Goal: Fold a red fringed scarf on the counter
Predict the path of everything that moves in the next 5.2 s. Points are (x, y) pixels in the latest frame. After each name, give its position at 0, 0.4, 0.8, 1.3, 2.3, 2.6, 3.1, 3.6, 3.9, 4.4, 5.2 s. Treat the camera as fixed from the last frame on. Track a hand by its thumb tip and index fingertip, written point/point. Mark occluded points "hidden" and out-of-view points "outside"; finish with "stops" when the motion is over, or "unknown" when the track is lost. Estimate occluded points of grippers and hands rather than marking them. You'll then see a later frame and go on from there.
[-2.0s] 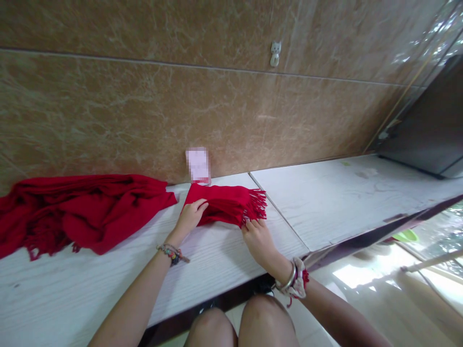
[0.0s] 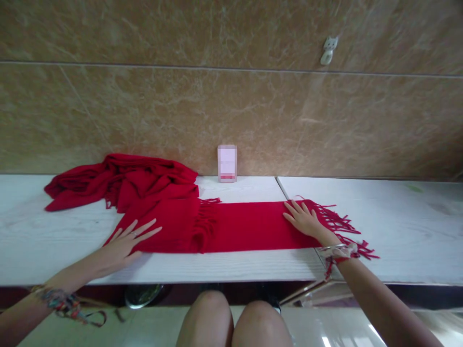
red fringed scarf: (224, 227) (216, 229) (216, 229) (216, 229) (216, 229) (216, 229) (208, 228) (197, 230) (199, 230) (201, 232) (203, 231)
crumpled red scarf: (129, 181) (129, 181) (126, 178) (122, 177) (169, 181) stops
left hand: (138, 249)/(160, 231) (150, 192)/(146, 182) (142, 193)/(135, 172) (130, 195)/(122, 178) (96, 189)/(78, 184) (166, 187)/(165, 177) (174, 212)/(186, 203) unknown
right hand: (283, 218)/(280, 209) (241, 203)/(241, 191) (188, 194)/(189, 172) (158, 193)/(172, 172) (204, 187)/(210, 170) (244, 207)/(245, 191) (305, 206)/(300, 199) (277, 205)/(272, 197) (290, 206)/(283, 202) (302, 205)/(296, 197) (315, 239)/(310, 242)

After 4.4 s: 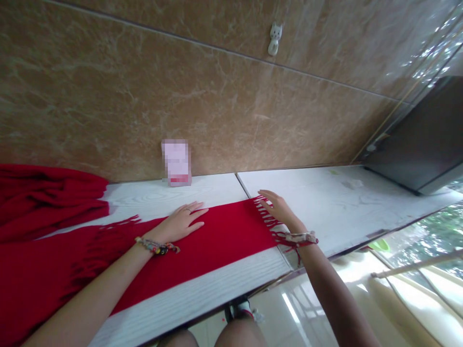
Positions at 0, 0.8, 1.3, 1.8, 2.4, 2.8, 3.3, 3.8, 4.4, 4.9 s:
left hand: (204, 223)/(207, 211) (206, 232)/(215, 220) stops
right hand: (261, 201)/(255, 193) (275, 234)/(272, 238) (276, 231)/(271, 235) (294, 220)/(286, 222) (293, 217)/(288, 221) (270, 215)/(264, 217) (279, 211)/(273, 212) (286, 212)/(283, 216) (270, 208)/(266, 210) (279, 204)/(275, 206)

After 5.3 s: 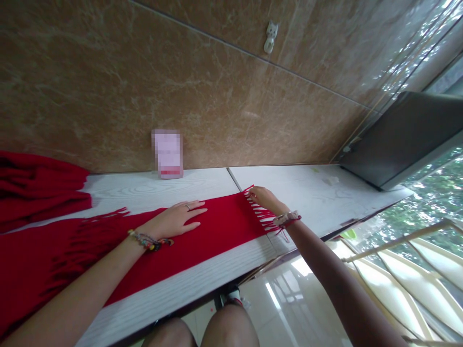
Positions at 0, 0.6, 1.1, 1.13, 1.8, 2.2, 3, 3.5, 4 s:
right hand: (251, 195)/(248, 197) (259, 193)/(256, 193) (261, 192)/(257, 193) (258, 192)/(254, 192) (261, 193)/(256, 186) (248, 190)/(244, 192) (261, 189)/(256, 190) (251, 191)/(248, 192) (254, 193)/(247, 190)

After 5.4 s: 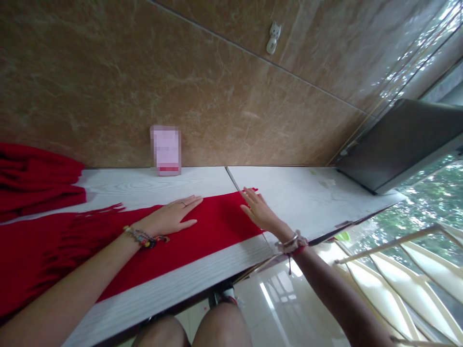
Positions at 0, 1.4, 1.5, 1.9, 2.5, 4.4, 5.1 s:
red fringed scarf: (130, 247) (158, 237) (157, 237) (155, 238) (122, 248) (123, 242) (130, 241)
left hand: (195, 221)/(202, 204) (94, 256)/(107, 215) (90, 257)/(112, 214) (76, 254)/(113, 217) unknown
right hand: (247, 204)/(245, 192) (232, 205)/(227, 194) (232, 205)/(227, 197) (210, 214)/(204, 200) (216, 212)/(209, 199) unknown

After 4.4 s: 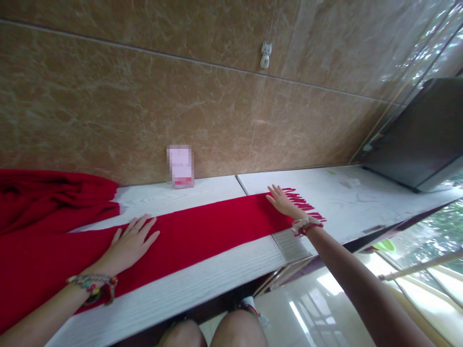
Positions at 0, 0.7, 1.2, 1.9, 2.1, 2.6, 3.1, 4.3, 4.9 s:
left hand: (156, 231)/(157, 218) (184, 228)/(187, 214) (162, 224)/(163, 211) (161, 224)/(163, 212) (161, 224)/(163, 212) (161, 224)/(157, 211) (27, 251)/(17, 237) unknown

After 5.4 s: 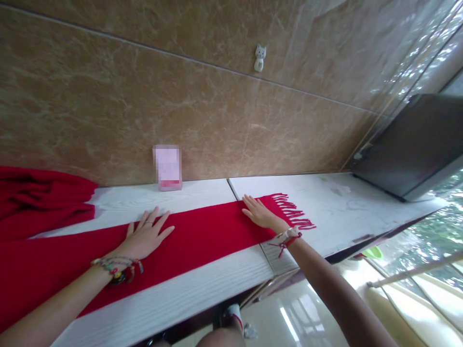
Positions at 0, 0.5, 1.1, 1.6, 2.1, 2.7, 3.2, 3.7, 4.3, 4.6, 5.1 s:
red fringed scarf: (137, 254) (140, 251) (126, 260) (127, 257) (125, 261) (111, 285) (117, 278) stops
left hand: (170, 228)/(168, 213) (186, 226)/(186, 211) (143, 226)/(140, 222) (133, 230)/(127, 231) (76, 241)/(86, 239) (20, 335)/(45, 332) (26, 324)/(83, 301) (22, 310)/(86, 279) (42, 319)/(83, 299) (55, 324)/(78, 312) (199, 251)/(207, 236)
right hand: (243, 210)/(241, 199) (275, 203)/(272, 196) (226, 208)/(221, 202) (228, 209)/(224, 205) (249, 206)/(246, 208) (265, 235)/(261, 243) (264, 234)/(260, 239) (265, 230)/(259, 233) (266, 232)/(261, 235) (265, 236)/(260, 238) (279, 225)/(273, 227)

